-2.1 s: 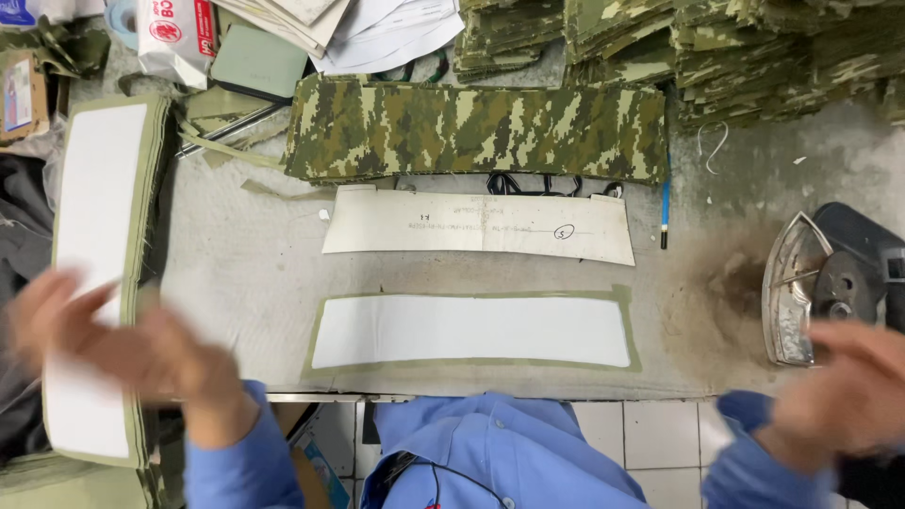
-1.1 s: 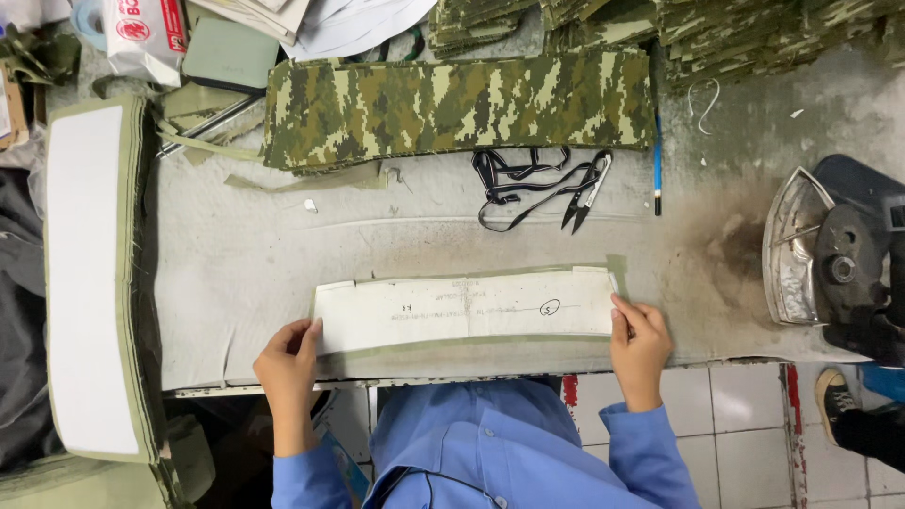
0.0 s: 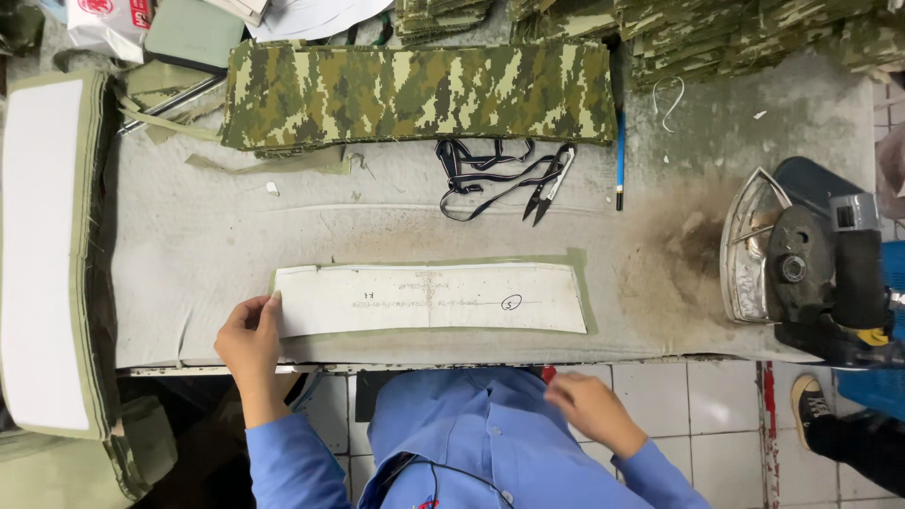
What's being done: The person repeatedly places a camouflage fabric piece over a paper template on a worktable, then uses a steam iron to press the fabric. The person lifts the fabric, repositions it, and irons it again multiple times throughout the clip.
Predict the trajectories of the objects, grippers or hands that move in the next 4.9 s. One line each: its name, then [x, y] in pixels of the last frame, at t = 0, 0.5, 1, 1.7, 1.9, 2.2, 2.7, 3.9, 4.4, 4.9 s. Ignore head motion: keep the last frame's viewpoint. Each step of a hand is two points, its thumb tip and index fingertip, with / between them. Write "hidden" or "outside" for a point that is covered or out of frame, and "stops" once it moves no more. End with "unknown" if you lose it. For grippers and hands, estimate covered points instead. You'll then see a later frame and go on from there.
white paper collar template: [430, 297] [429, 298] [419, 299] [406, 299] [429, 298] [420, 298] [416, 297] [371, 311] [367, 309] [398, 302]
thread snips with lanyard: [550, 182] [550, 182] [550, 182] [550, 182] [550, 182] [550, 182] [550, 182] [309, 225] [311, 228] [422, 220]
left hand: [275, 305]/[275, 311] [281, 313]/[274, 314] [273, 313]/[266, 312] [277, 334]/[270, 343] [343, 397]/[335, 393] [381, 407]/[371, 419] [374, 384]/[379, 383] [327, 325]/[302, 297] [325, 324]/[301, 295] [363, 315]/[314, 290]
right hand: [549, 403]/[553, 406] [565, 316]/[562, 295] [561, 315]/[559, 296] [562, 313]/[562, 296] [562, 314]/[561, 298] [556, 313]/[555, 295] [553, 308]/[551, 295] [304, 270]/[312, 241] [301, 276]/[308, 245] [408, 271]/[415, 241]

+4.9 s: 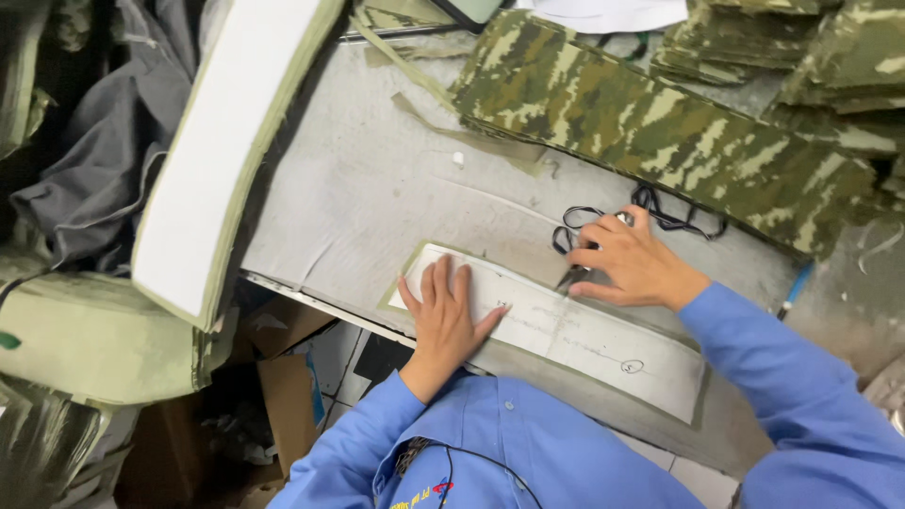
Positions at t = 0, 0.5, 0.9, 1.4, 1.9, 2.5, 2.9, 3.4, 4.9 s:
white paper collar template: [559, 329] [546, 322] [552, 322] [571, 324] [562, 326] [559, 326] [547, 319] [513, 307] [510, 316]
camouflage collar piece with white lining: [559, 329] [522, 320] [520, 322] [531, 321] [532, 320] [535, 322] [531, 318] [503, 313] [510, 332]
thread snips with lanyard: [594, 252] [703, 300] [696, 300] [731, 275] stops
steam iron: [899, 431] [899, 431] [899, 431] [899, 431] [805, 402] [665, 359] [605, 323] [568, 304] [561, 301]
left hand: [503, 320]/[468, 276] [631, 331]/[641, 320] [651, 332]/[650, 334] [655, 351]/[669, 340] [647, 351]/[663, 342] [551, 316]/[562, 308] [499, 295]/[513, 289] [466, 270]/[471, 263] [459, 264]/[458, 253]
right hand: [570, 300]/[581, 270] [676, 339]/[695, 314] [676, 341]/[693, 315] [834, 362]/[857, 318] unknown

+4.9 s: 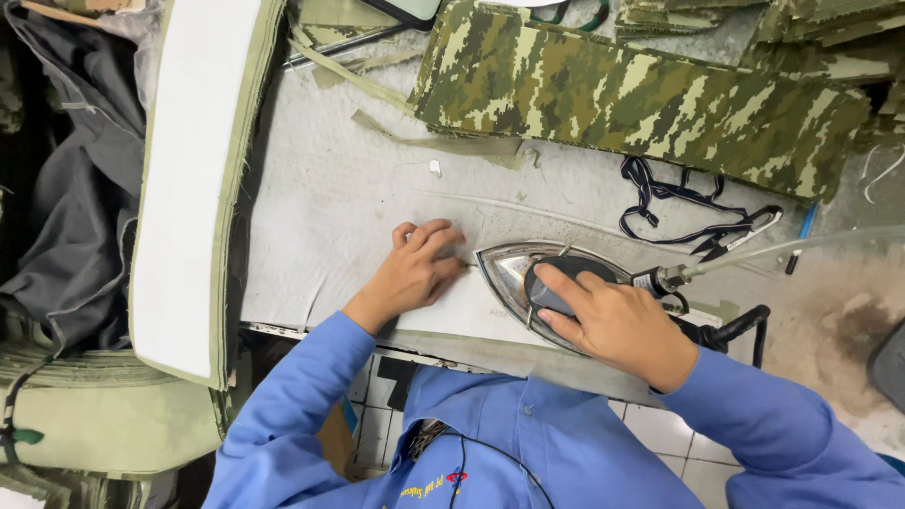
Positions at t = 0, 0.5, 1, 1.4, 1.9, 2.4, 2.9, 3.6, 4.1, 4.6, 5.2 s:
white paper collar template: [526, 325] [525, 324] [533, 326] [549, 319] [580, 327] [569, 327] [550, 295] [599, 212] stops
camouflage collar piece with white lining: [526, 328] [527, 329] [534, 327] [544, 313] [559, 318] [552, 317] [552, 317] [583, 330] [622, 169] [629, 99] [634, 94]
steam iron: [573, 294] [577, 296] [544, 293] [625, 340] [768, 351] outside stops
left hand: [465, 279]/[461, 267] [470, 273]/[465, 271] [457, 291]/[456, 261] [472, 304]/[464, 279] [442, 303]/[432, 289] [419, 322]/[415, 319] [423, 271]/[430, 268] [446, 312]/[432, 277] [524, 150]/[545, 134] [440, 26]/outside [193, 243]/[148, 264]
right hand: [552, 320]/[541, 270] [558, 323]/[549, 276] [509, 329]/[494, 280] [626, 356]/[619, 304] unknown

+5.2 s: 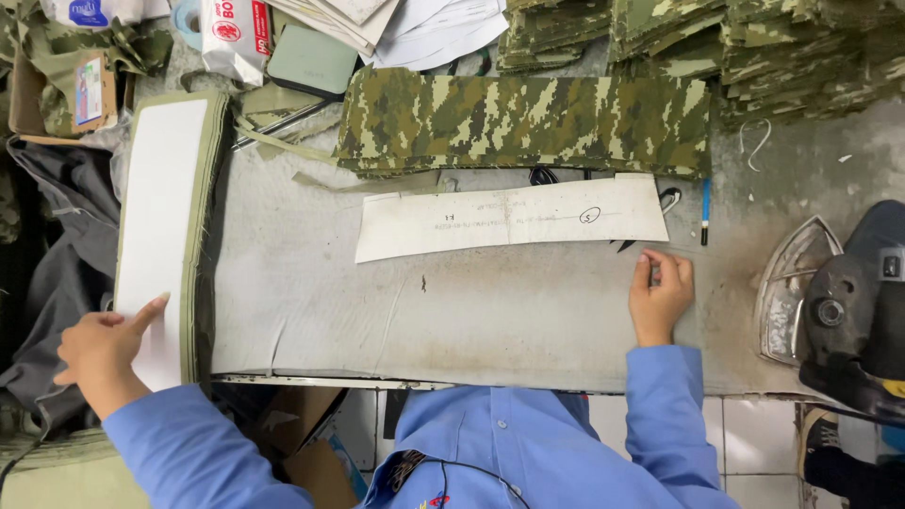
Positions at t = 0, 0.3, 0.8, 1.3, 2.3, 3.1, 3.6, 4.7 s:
white paper collar template: [511, 215] [511, 215] [511, 215] [511, 215] [523, 223] [519, 312] [519, 314] [481, 311]
camouflage collar piece with white lining: [158, 247] [161, 254] [148, 256] [524, 386] [520, 315] [520, 315] [520, 315] [503, 315]
thread snips with lanyard: [649, 219] [649, 219] [649, 219] [649, 219] [649, 219] [649, 219] [652, 215] [401, 235]
left hand: [167, 307]/[129, 333] [168, 303]/[126, 326] [165, 297]/[101, 305] [504, 371]/[504, 357] [374, 239]/[364, 237] [370, 325]/[363, 320] [377, 321]/[368, 319] [372, 316]/[376, 304]
right hand: [648, 267]/[647, 259] [647, 272]/[645, 264] [648, 273]/[646, 265] [631, 375]/[619, 357] [668, 239]/[676, 223] [662, 337]/[661, 320] [653, 230]/[638, 224] [405, 281]/[417, 249]

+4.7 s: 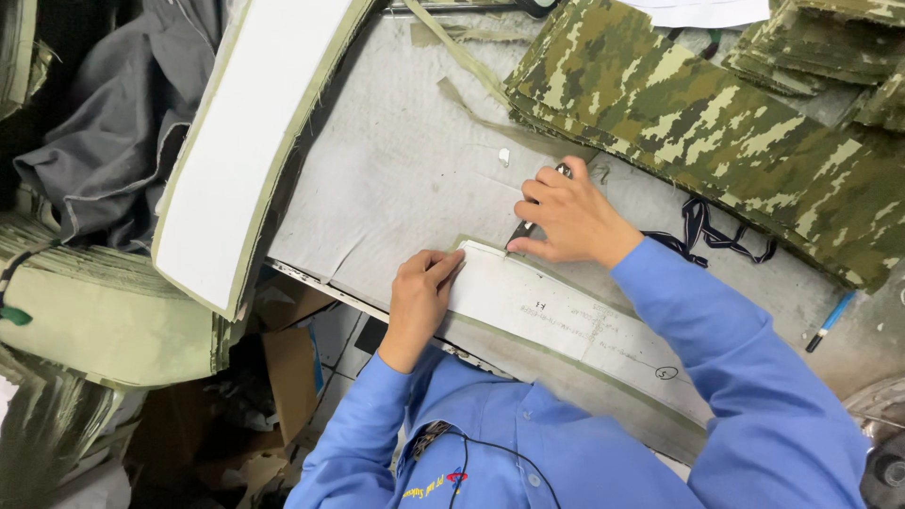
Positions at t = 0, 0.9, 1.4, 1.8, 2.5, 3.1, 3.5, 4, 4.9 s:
camouflage collar piece with white lining: [583, 329] [584, 329] [584, 330] [589, 334] [559, 322] [571, 326] [567, 323] [567, 320] [584, 329]
thread snips with lanyard: [536, 209] [536, 209] [533, 211] [588, 235] [747, 313] [741, 314] [741, 311] [773, 292] [773, 292]
steam iron: [880, 424] [880, 424] [880, 424] [880, 424] [880, 424] [880, 424] [880, 424] [878, 465] [692, 378]
left hand: [456, 274]/[464, 262] [475, 285]/[491, 270] [477, 282]/[493, 269] [503, 295]/[494, 271] [678, 344]/[686, 337] [702, 355]/[699, 355] [695, 343]/[697, 345] [692, 358]/[710, 353] [612, 330]/[627, 327]
right hand: [509, 255]/[534, 226] [508, 254]/[531, 224] [507, 257]/[530, 226] [564, 280]/[587, 249] [717, 351]/[738, 323] [720, 354]/[740, 325] [721, 354]/[735, 324] outside [734, 411]/[747, 366]

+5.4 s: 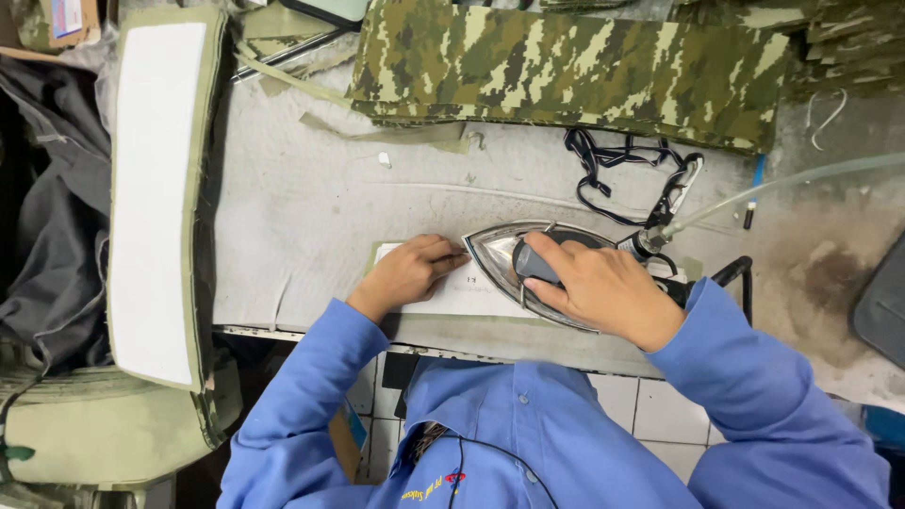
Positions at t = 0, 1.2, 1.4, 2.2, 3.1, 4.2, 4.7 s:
white paper collar template: [509, 293] [490, 295] [492, 296] [536, 292] [538, 196] stops
camouflage collar piece with white lining: [509, 296] [486, 296] [487, 298] [533, 294] [521, 292] [568, 72] [563, 75]
steam iron: [559, 273] [511, 267] [504, 269] [871, 313] stops
left hand: [455, 275]/[468, 269] [416, 280]/[407, 269] [412, 284]/[409, 254] [391, 293]/[385, 284] [382, 288]/[348, 271] [466, 10]/outside [160, 238]/[117, 262]
right hand: [539, 295]/[532, 248] [472, 288]/[464, 243] [462, 295]/[451, 252] outside [650, 267]/[675, 248] [720, 114]/[739, 97] [633, 262]/[654, 244]

